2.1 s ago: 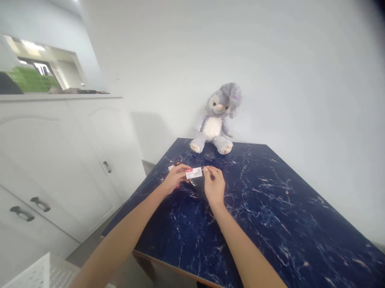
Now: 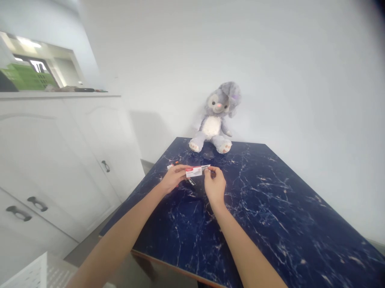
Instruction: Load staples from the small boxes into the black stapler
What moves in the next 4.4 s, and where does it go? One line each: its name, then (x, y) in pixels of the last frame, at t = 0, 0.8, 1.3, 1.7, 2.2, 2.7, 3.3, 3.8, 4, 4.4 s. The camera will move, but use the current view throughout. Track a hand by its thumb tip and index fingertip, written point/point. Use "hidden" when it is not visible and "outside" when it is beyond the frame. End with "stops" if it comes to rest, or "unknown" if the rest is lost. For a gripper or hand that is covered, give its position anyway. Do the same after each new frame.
black stapler with orange button: (191, 182) (191, 182) (191, 182) (191, 182) (191, 182) (191, 182) (185, 177) (185, 180) (183, 183) (181, 181)
small red and white staple box: (194, 172) (191, 171) (190, 168) (194, 169) (196, 173) (194, 172) (163, 161) (162, 169) (161, 172) (161, 172)
left hand: (190, 170)/(192, 168) (187, 169)/(189, 167) (187, 169)/(187, 166) (191, 171)/(189, 168) (195, 177)/(195, 171) (195, 177)/(196, 166) (168, 158)/(168, 159) (179, 168)/(182, 165) (181, 168)/(183, 165) (184, 172)/(184, 165)
right hand: (208, 170)/(208, 169) (202, 171)/(199, 172) (200, 172)/(197, 168) (204, 171)/(204, 165) (205, 171)/(203, 170) (200, 175)/(199, 169) (191, 185)/(193, 180) (190, 191)/(189, 185) (186, 195)/(183, 189) (186, 194)/(183, 189)

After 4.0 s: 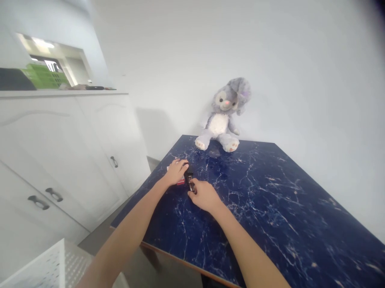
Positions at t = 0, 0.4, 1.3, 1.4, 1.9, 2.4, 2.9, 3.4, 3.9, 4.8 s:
black stapler with orange button: (190, 179) (189, 178) (189, 174) (189, 174) (189, 172) (191, 170) (191, 171) (191, 168) (191, 167) (200, 170)
small red and white staple box: (168, 169) (168, 169) (168, 169) (168, 169) (168, 169) (173, 165) (173, 165) (174, 164) (173, 163) (198, 163)
left hand: (187, 165)/(190, 163) (191, 169)/(190, 163) (194, 170)/(189, 164) (194, 171)/(189, 164) (190, 167)/(187, 160) (174, 164)/(174, 162) (175, 164)/(176, 162) (175, 164)/(177, 163) (174, 163)/(175, 161) (195, 165)/(193, 155)
right hand: (192, 192)/(190, 185) (193, 190)/(190, 185) (193, 180)/(198, 184) (193, 180)/(198, 183) (192, 178)/(198, 181) (200, 175)/(201, 180) (198, 178)/(199, 182) (192, 180)/(192, 179) (182, 184)/(183, 182) (203, 174)/(206, 161)

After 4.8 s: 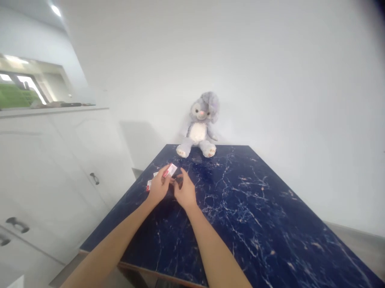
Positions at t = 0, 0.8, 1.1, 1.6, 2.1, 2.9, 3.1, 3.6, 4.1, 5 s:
black stapler with orange button: (178, 178) (172, 176) (173, 176) (173, 177) (175, 178) (176, 186) (175, 186) (174, 185) (176, 185) (196, 194)
small red and white staple box: (170, 171) (154, 176) (163, 185) (165, 189) (165, 189) (165, 189) (165, 189) (165, 189) (165, 189) (194, 211)
left hand: (170, 173)/(170, 164) (154, 175)/(156, 173) (161, 180)/(164, 172) (170, 179)/(167, 169) (181, 175)/(170, 172) (178, 183)/(174, 175) (177, 178)/(175, 176) (176, 176)/(176, 174) (164, 173)/(167, 174) (188, 189)/(192, 189)
right hand: (178, 181)/(181, 168) (177, 182)/(179, 175) (179, 181)/(179, 177) (182, 181)/(183, 175) (181, 181)/(182, 182) (179, 199)/(180, 179) (177, 197)/(178, 180) (177, 192)/(178, 185) (188, 192)/(188, 191) (199, 213)/(200, 212)

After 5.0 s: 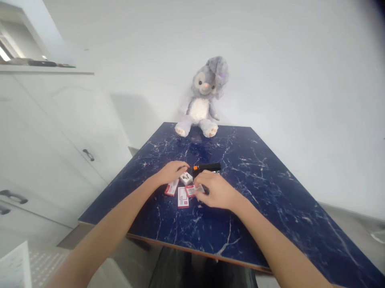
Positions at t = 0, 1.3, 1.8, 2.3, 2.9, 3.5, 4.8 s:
small red and white staple box: (194, 190) (199, 180) (199, 171) (192, 166) (189, 166) (195, 169) (193, 162)
left hand: (186, 169)/(190, 169) (190, 169)/(195, 162) (193, 168)/(201, 164) (189, 164)/(192, 161) (188, 163)/(188, 162) (193, 166)/(193, 166) (191, 166)/(192, 160)
right hand: (198, 192)/(199, 191) (202, 186)/(200, 179) (200, 178)/(198, 169) (202, 176)/(203, 162) (206, 173)/(203, 166) (210, 167)/(205, 164) (211, 163)/(208, 164)

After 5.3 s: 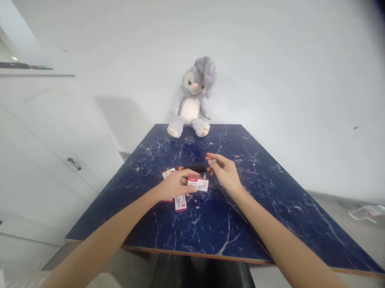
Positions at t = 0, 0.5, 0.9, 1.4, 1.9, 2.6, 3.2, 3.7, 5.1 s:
small red and white staple box: (198, 184) (194, 193) stops
left hand: (197, 190)/(200, 177) (180, 169)/(184, 166) (180, 169)/(183, 166) (182, 176)/(181, 170) (182, 174)/(181, 169) (191, 175)/(182, 168) (191, 174)/(183, 167) (189, 172)/(182, 166) (180, 175)/(181, 169)
right hand: (209, 162)/(206, 156) (211, 178)/(207, 174) (201, 178)/(207, 179) (202, 178)/(207, 179) (204, 176)/(209, 178) (200, 178)/(207, 178) (202, 176)/(206, 177) (208, 178)/(212, 179) (220, 163)/(217, 160)

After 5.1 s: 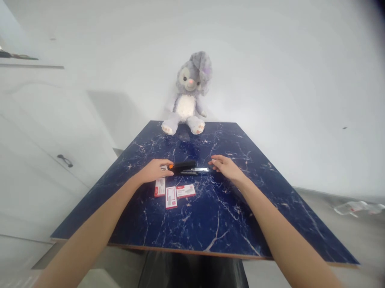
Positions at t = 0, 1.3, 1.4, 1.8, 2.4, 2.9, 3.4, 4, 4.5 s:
right hand: (213, 161)/(211, 158) (203, 172)/(200, 169) (203, 171)/(199, 164) (204, 167)/(201, 162) (203, 167)/(201, 167) (203, 167)/(201, 168) (201, 169)/(199, 170) (214, 154)/(211, 159) (200, 164)/(200, 155)

